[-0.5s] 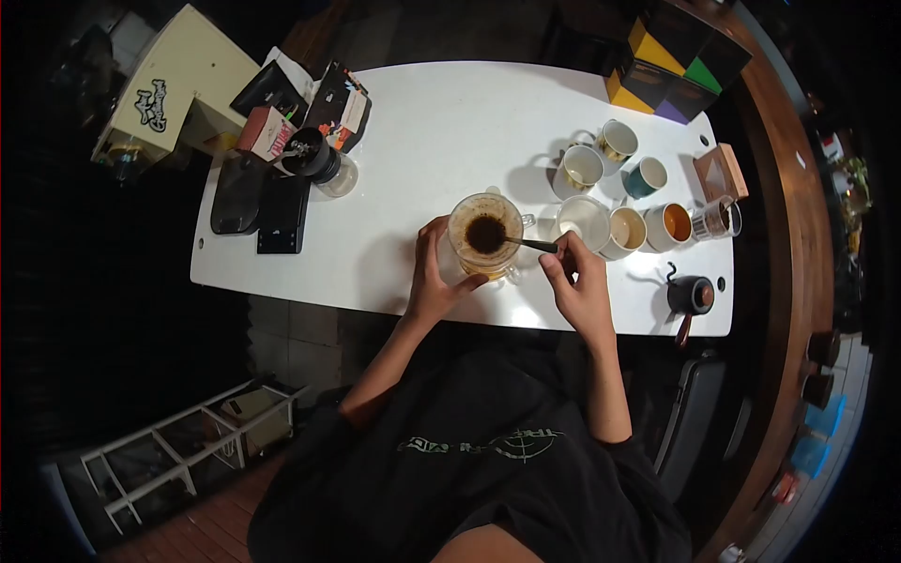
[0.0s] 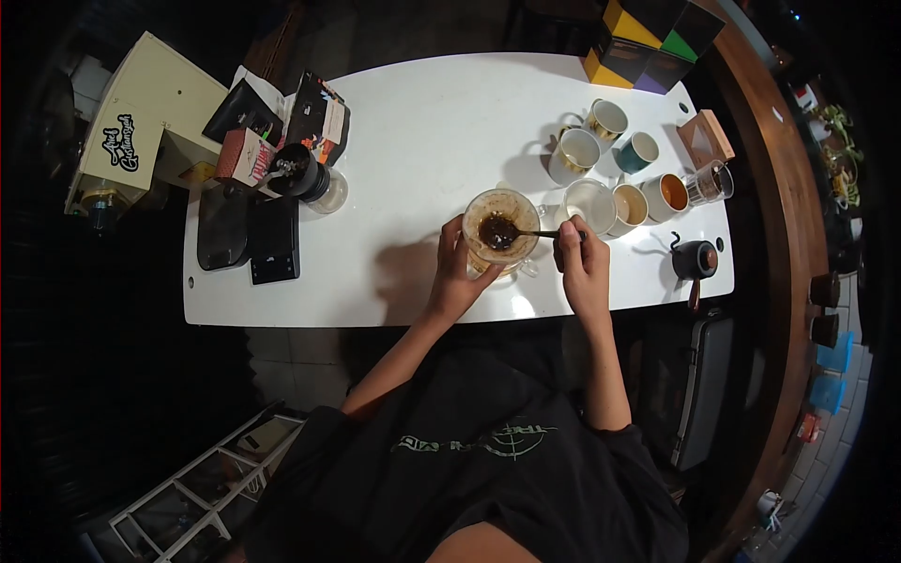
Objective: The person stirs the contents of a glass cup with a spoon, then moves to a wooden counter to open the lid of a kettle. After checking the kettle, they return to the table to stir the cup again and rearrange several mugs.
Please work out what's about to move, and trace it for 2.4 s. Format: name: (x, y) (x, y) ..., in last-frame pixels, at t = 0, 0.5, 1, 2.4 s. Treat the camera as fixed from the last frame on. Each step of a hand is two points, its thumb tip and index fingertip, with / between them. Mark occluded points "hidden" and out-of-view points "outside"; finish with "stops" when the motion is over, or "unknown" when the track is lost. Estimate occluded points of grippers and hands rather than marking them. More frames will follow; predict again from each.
right hand: (566, 223)/(562, 248) (551, 247)/(560, 249) (546, 246)/(556, 242) (544, 243)/(553, 241)

